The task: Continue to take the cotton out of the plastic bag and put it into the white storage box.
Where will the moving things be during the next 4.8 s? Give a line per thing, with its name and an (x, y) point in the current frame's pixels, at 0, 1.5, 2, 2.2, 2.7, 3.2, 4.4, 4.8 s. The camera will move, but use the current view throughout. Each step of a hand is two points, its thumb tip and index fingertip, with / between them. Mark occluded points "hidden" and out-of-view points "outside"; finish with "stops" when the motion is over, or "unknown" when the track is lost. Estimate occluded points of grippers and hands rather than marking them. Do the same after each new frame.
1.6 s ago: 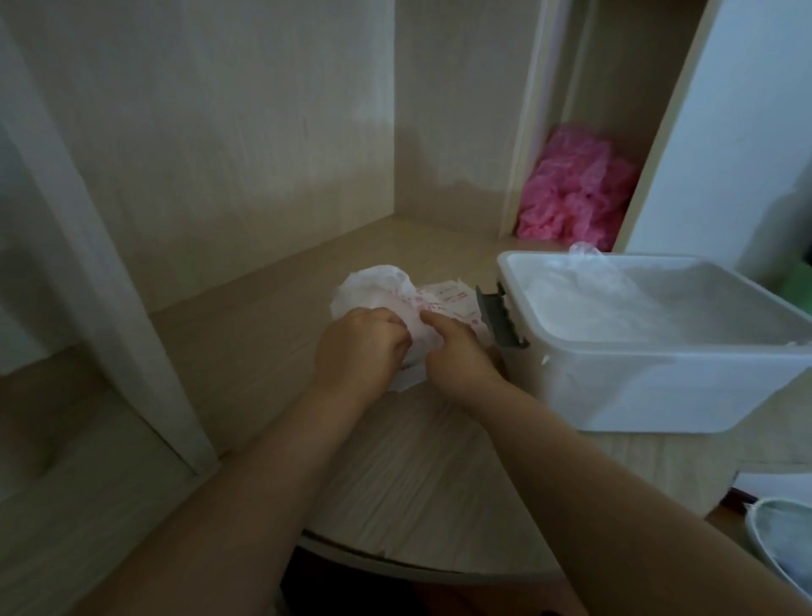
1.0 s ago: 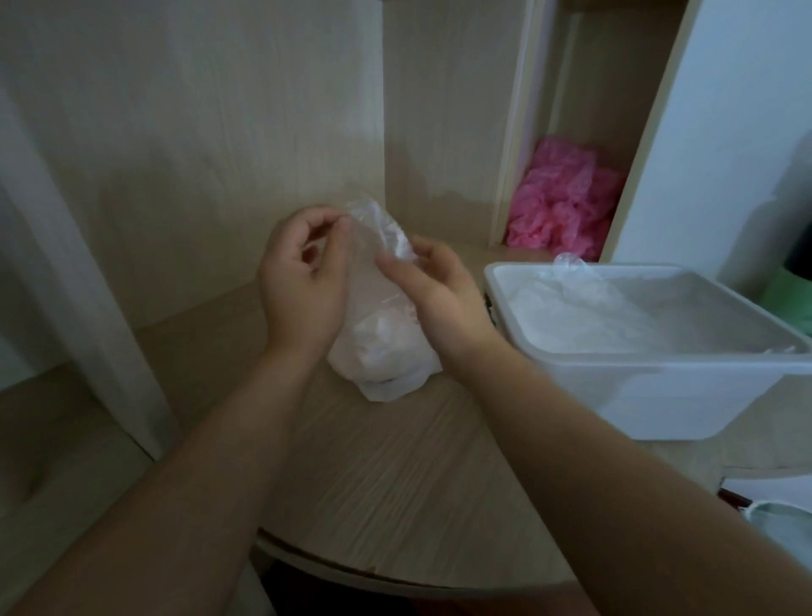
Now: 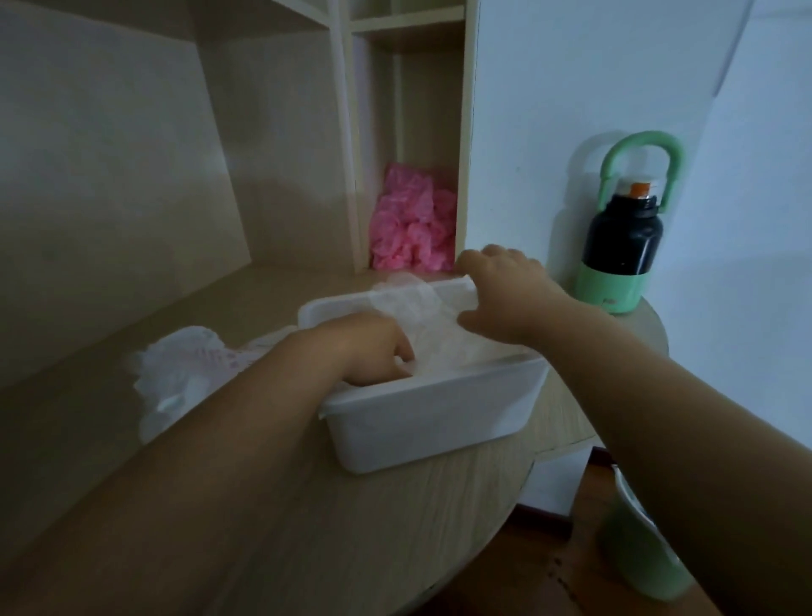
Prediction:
white plastic bag with red print: (197, 371) (207, 395) (159, 403) (159, 403) (159, 403) (159, 403) (159, 403) (192, 390)
thin clear plastic glove: hidden (183, 395) (135, 352) (116, 276) (377, 312) (440, 330) hidden hidden
left hand: (411, 371)/(415, 354) (210, 404)/(219, 413) (78, 311)/(83, 308) (80, 261)/(94, 245) (361, 309)/(348, 249) (408, 374)/(415, 349) (173, 338)/(194, 322) (205, 421)/(209, 405)
right hand: (462, 307)/(456, 269) (243, 391)/(239, 370) (152, 339)/(187, 313) (96, 267)/(134, 290) (413, 283)/(407, 282) (493, 316)/(497, 329) (196, 327)/(185, 290) (223, 409)/(222, 374)

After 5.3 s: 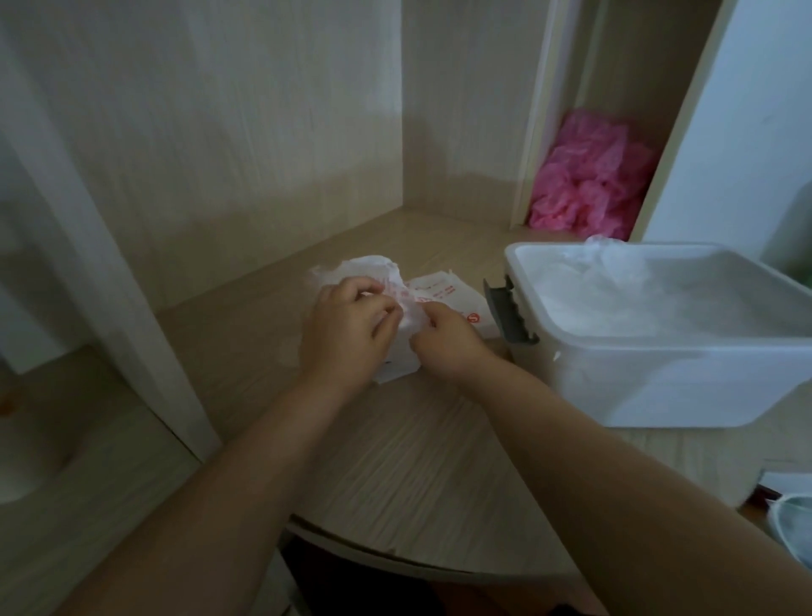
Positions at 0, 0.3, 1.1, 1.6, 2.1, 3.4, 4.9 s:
white plastic bag with red print: (412, 307) (402, 312) (392, 354) (392, 346) (386, 352) (436, 342) (436, 342)
thin clear plastic glove: hidden hidden (379, 321) (375, 320) (371, 308) (624, 227) hidden
left hand: (398, 312)/(392, 313) (389, 312)/(390, 315) (387, 278)/(390, 282) (373, 286)/(382, 287) (363, 255)/(370, 267) (606, 212)/(601, 215) (468, 271)/(469, 243)
right hand: (412, 330)/(406, 303) (408, 316)/(413, 302) (388, 293)/(399, 276) (406, 294)/(408, 259) (377, 266)/(388, 255) (722, 169)/(713, 177) (509, 237)/(494, 222)

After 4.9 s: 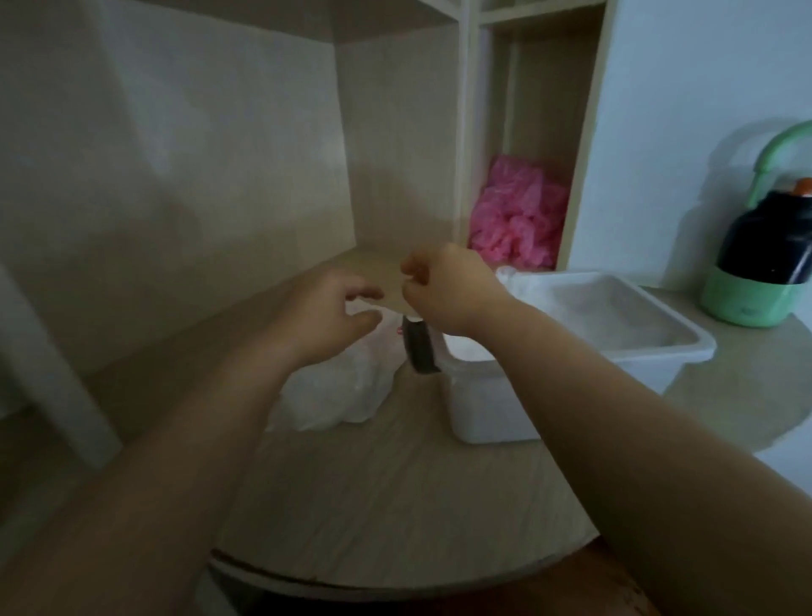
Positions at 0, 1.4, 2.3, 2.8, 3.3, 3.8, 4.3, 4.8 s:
thin clear plastic glove: hidden (312, 360) (345, 326) (443, 296) (485, 246) (528, 301) (543, 326) (531, 327)
left hand: (384, 309)/(386, 284) (310, 310)/(313, 320) (291, 314)/(294, 321) (467, 246)/(466, 235) (460, 218)/(463, 224) (532, 230)/(533, 218) (543, 297)/(531, 291) (520, 340)/(499, 344)
right hand: (413, 278)/(404, 265) (322, 307)/(328, 307) (394, 214)/(391, 226) (470, 176)/(478, 214) (528, 151)/(505, 190) (599, 282)/(610, 287) (551, 298)/(554, 271) (554, 328)/(548, 311)

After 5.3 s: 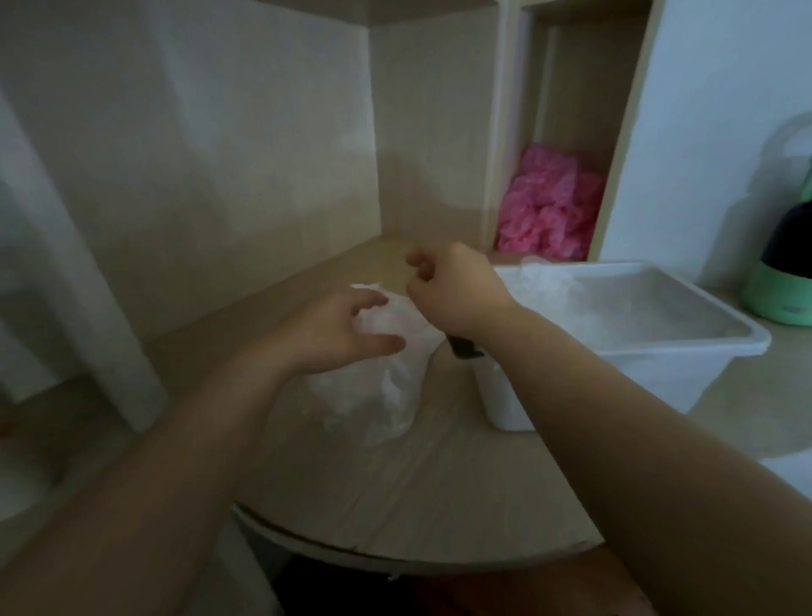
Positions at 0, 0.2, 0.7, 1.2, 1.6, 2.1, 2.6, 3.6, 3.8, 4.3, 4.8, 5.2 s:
thin clear plastic glove: (368, 394) (362, 374) (407, 293) (580, 308) (579, 314) (569, 320) hidden hidden hidden hidden hidden hidden
thin clear plastic glove: hidden hidden hidden hidden hidden hidden hidden (340, 314) (364, 290) (465, 263) (539, 274) (543, 254)
left hand: (406, 337)/(392, 293) (380, 324)/(383, 317) (418, 244)/(424, 229) (560, 260)/(559, 243) (561, 336)/(555, 315) (557, 294)/(548, 291) (392, 355)/(391, 322) (357, 278)/(345, 276) (348, 244)/(345, 238) (430, 205)/(448, 209) (575, 274)/(566, 254) (449, 207)/(448, 214)
right hand: (415, 272)/(407, 247) (402, 301)/(394, 252) (445, 219)/(421, 228) (634, 274)/(650, 273) (596, 335)/(588, 292) (579, 291)/(576, 287) (405, 301)/(393, 283) (366, 255)/(375, 273) (398, 240)/(399, 244) (556, 207)/(540, 208) (579, 189)/(570, 186) (655, 247)/(646, 252)

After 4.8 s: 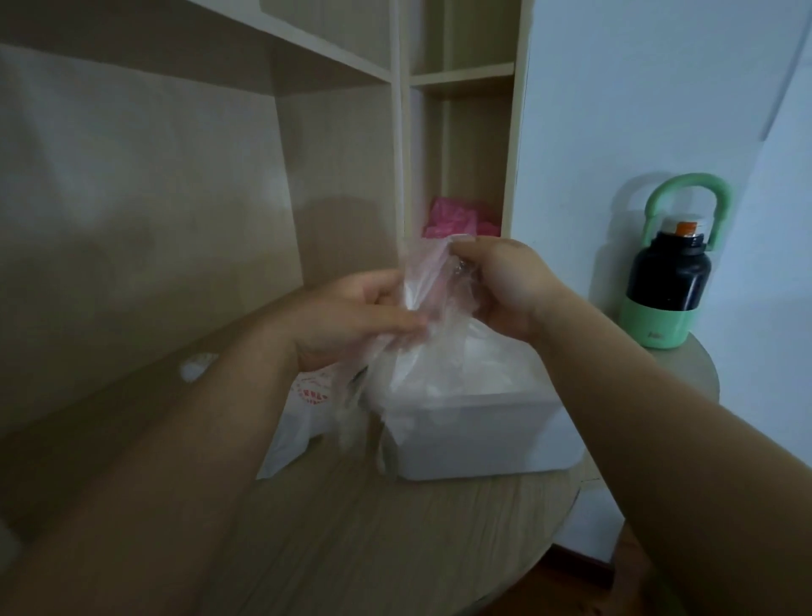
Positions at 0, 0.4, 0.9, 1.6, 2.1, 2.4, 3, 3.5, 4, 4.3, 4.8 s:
white plastic bag with red print: (302, 409) (302, 409) (302, 409) (302, 409) (302, 409) (302, 409) (272, 399) (274, 403) (281, 405) stops
thin clear plastic glove: (412, 337) (430, 310) (501, 351) (482, 365) (461, 368) hidden hidden hidden hidden hidden hidden
left hand: (438, 337)/(437, 315) (342, 269)/(343, 275) (464, 371)/(470, 349) (464, 387)/(464, 359) (437, 333)/(436, 311) (294, 342)/(292, 316) (251, 428)/(254, 430) (270, 424)/(272, 392) (231, 391)/(230, 384) (238, 386)/(230, 392) (223, 371)/(203, 345)
right hand: (446, 254)/(435, 254) (524, 298)/(516, 303) (558, 305)/(557, 281) (495, 374)/(497, 352) (470, 338)/(464, 318) (322, 322)/(319, 294) (288, 432)/(279, 400) (289, 424)/(284, 380) (256, 416)/(264, 387) (250, 378)/(262, 390) (260, 343)/(266, 366)

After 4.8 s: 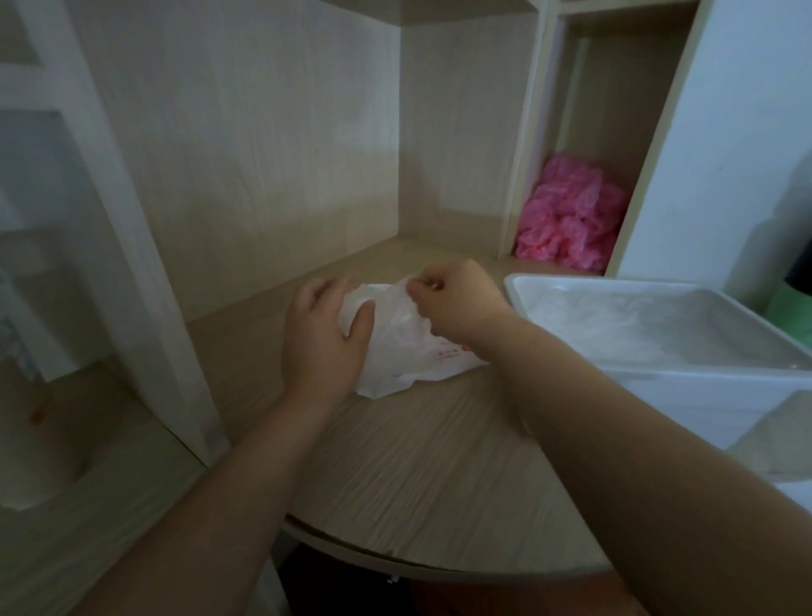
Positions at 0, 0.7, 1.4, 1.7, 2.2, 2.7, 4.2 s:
white plastic bag with red print: (409, 345) (409, 345) (409, 345) (409, 345) (409, 345) (413, 333) (445, 320)
thin clear plastic glove: (391, 324) (603, 232) (650, 316) (612, 336) hidden hidden hidden
left hand: (370, 298)/(348, 272) (544, 229)/(555, 220) (624, 301)/(604, 307) (568, 364)/(581, 349) (532, 275)/(524, 249) (409, 358)/(405, 366) (402, 287)/(397, 241)
right hand: (410, 276)/(411, 300) (660, 232)/(649, 215) (723, 308)/(716, 291) (652, 373)/(637, 345) (565, 263)/(559, 260) (427, 339)/(444, 284) (512, 201)/(496, 221)

